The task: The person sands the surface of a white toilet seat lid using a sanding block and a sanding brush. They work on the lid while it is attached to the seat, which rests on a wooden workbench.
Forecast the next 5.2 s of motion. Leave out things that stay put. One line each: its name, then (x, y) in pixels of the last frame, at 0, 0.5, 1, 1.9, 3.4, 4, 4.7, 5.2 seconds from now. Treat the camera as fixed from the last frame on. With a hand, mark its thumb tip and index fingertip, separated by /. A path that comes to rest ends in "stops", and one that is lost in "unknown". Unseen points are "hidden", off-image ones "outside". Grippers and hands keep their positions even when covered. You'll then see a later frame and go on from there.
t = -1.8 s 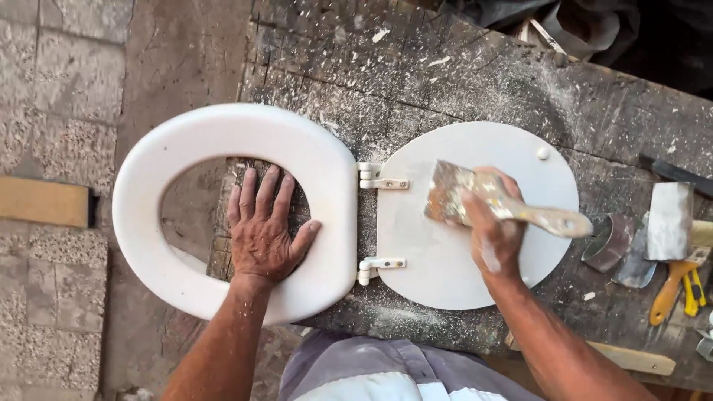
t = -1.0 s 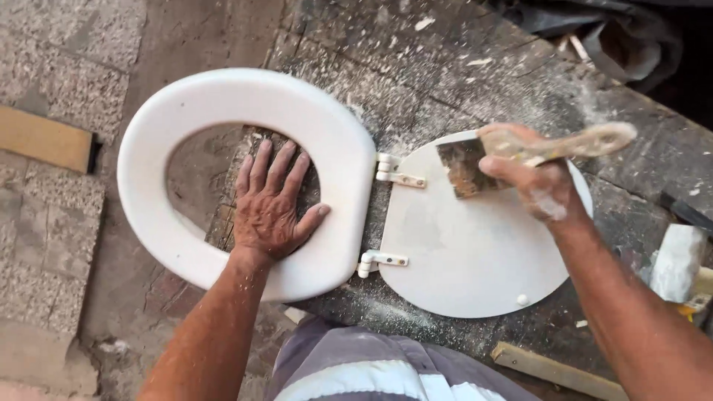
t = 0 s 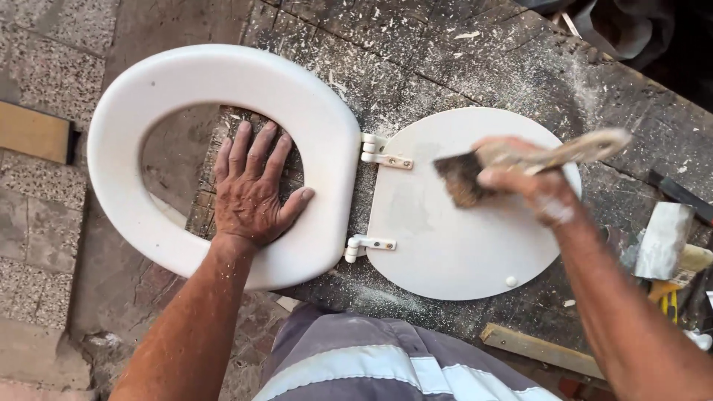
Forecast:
paint-stained wide scraper with pale handle: (524, 163) (508, 200) (517, 209) (517, 216) (523, 257) (512, 249) (505, 192) (483, 209)
right hand: (454, 189)/(448, 156) (456, 214)/(454, 180) (451, 227)/(448, 195) (467, 222)/(467, 190) (469, 233)/(486, 200) (474, 232)/(497, 204) (467, 221)/(448, 198) (455, 227)/(440, 200)

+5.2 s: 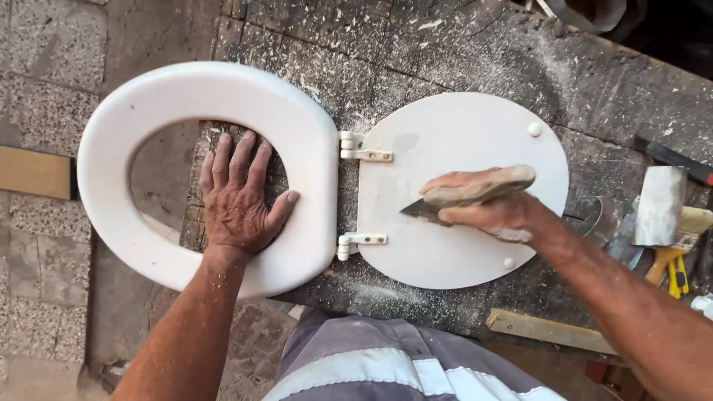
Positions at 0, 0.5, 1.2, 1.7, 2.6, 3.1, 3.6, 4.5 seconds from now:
paint-stained wide scraper with pale handle: (468, 194) (490, 185) (459, 222) (467, 207) (436, 174) (429, 173) (452, 138) (426, 140)
right hand: (442, 214)/(425, 190) (457, 205)/(442, 181) (431, 226)/(419, 203) (424, 229)/(414, 202) (410, 193)/(398, 166) (412, 189)/(400, 165) (422, 189)/(409, 167) (396, 201)/(379, 182)

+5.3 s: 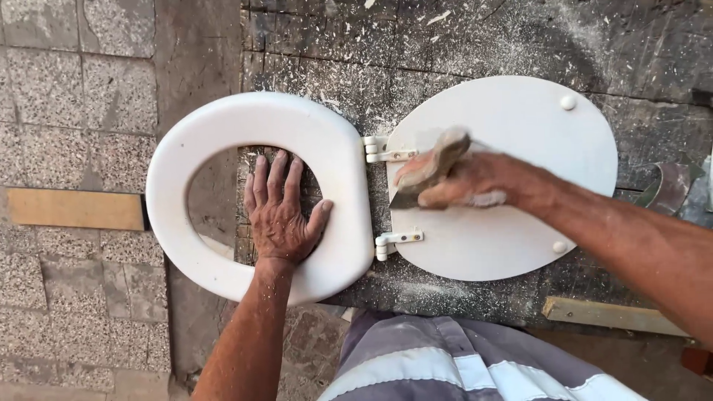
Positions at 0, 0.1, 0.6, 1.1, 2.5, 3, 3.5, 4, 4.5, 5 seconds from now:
paint-stained wide scraper with pale handle: (428, 172) (434, 173) (438, 175) (447, 169) (432, 205) (503, 175) (493, 195) (496, 184) (480, 182) (482, 178)
right hand: (420, 208)/(409, 204) (423, 208)/(411, 201) (431, 216)/(416, 212) (433, 209)/(413, 196) (416, 238)/(427, 233) (524, 209)/(465, 188) (447, 205)/(448, 176) (445, 192)/(447, 157) (438, 188)/(440, 154) (443, 182)/(446, 150)

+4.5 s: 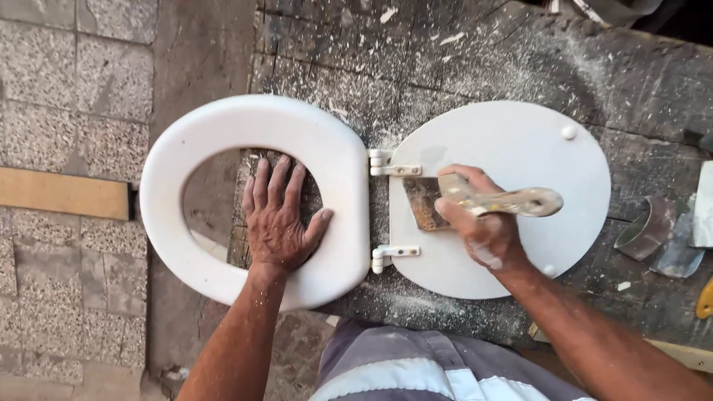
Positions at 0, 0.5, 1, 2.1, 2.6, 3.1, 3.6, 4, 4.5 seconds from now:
paint-stained wide scraper with pale handle: (478, 203) (480, 199) (487, 211) (470, 274) (452, 283) (451, 300) (441, 298) (440, 287) (441, 294)
left hand: (332, 212)/(302, 165) (331, 209)/(300, 162) (331, 210)/(300, 163) (424, 290)/(448, 257) (426, 292)/(445, 259) (459, 366)/(447, 263) (446, 379)/(444, 261) (442, 369)/(441, 250) (446, 374)/(444, 258)
right hand: (436, 205)/(440, 173) (443, 200)/(447, 169) (459, 209)/(452, 175) (450, 285)/(479, 243) (452, 300)/(443, 283) (450, 276)/(441, 296) (441, 273)/(435, 288) (444, 259)/(441, 279) (442, 269)/(434, 281)

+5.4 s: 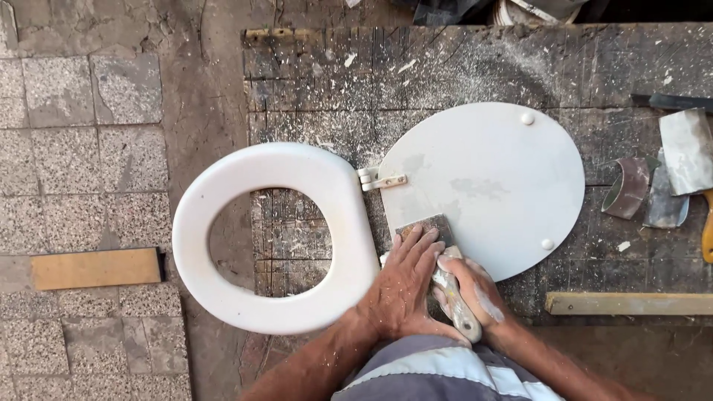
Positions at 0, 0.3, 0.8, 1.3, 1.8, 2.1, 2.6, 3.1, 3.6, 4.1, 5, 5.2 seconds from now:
paint-stained wide scraper with pale handle: (444, 278) (437, 257) (434, 249) (442, 255) (439, 233) (447, 253) (442, 237) (445, 243) (457, 250) (457, 221) (462, 254) (468, 267)
left hand: (459, 344)/(443, 242) (448, 323)/(435, 224) (442, 318)/(433, 220) (446, 318)/(440, 223) (453, 300)/(442, 207) (458, 314)/(446, 219) (454, 308)/(444, 214) (457, 302)/(448, 210) (466, 306)/(457, 214) (465, 282)/(455, 190) (475, 311)/(465, 214) (476, 330)/(470, 222)
right hand: (440, 244)/(439, 257) (431, 230)/(427, 249) (432, 223)/(425, 241) (437, 226)/(432, 242) (437, 216)/(430, 232) (442, 224)/(435, 239) (436, 218)/(430, 234) (441, 217)/(436, 234) (453, 218)/(447, 237) (451, 195)/(445, 214) (455, 234)/(450, 244) (460, 248)/(453, 262)

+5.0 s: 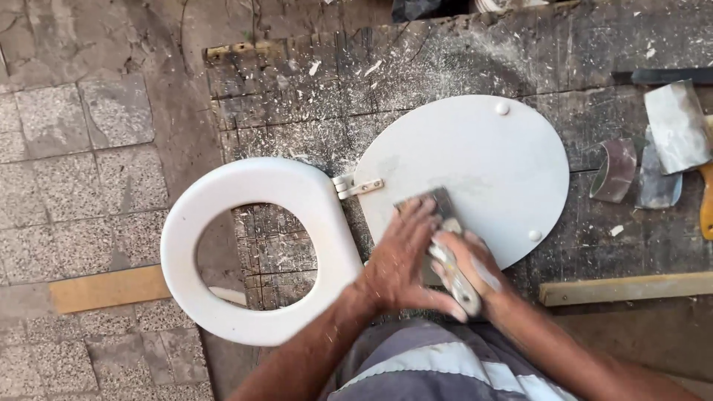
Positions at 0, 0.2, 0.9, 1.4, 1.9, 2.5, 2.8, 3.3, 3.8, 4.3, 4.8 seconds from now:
paint-stained wide scraper with pale handle: (443, 256) (451, 269) (441, 260) (437, 266) (422, 265) (415, 252) (421, 267) (414, 260) (412, 243) (421, 262) (416, 256)
left hand: (453, 319)/(442, 217) (457, 336)/(443, 227) (404, 223)/(399, 231) (407, 222)/(409, 240) (403, 219)/(409, 236) (398, 211)/(404, 228) (402, 218)/(408, 234) (385, 214)/(395, 214) (396, 204)/(403, 219) (398, 212)/(406, 240) (385, 213)/(399, 231)
right hand: (438, 235)/(434, 244) (445, 248)/(440, 262) (435, 242)/(436, 246) (439, 232)/(439, 233) (423, 230)/(422, 232) (415, 219)/(416, 225) (410, 222)/(410, 229) (411, 217)/(414, 226) (415, 211)/(416, 220) (417, 225)/(421, 231) (412, 222)/(412, 228)

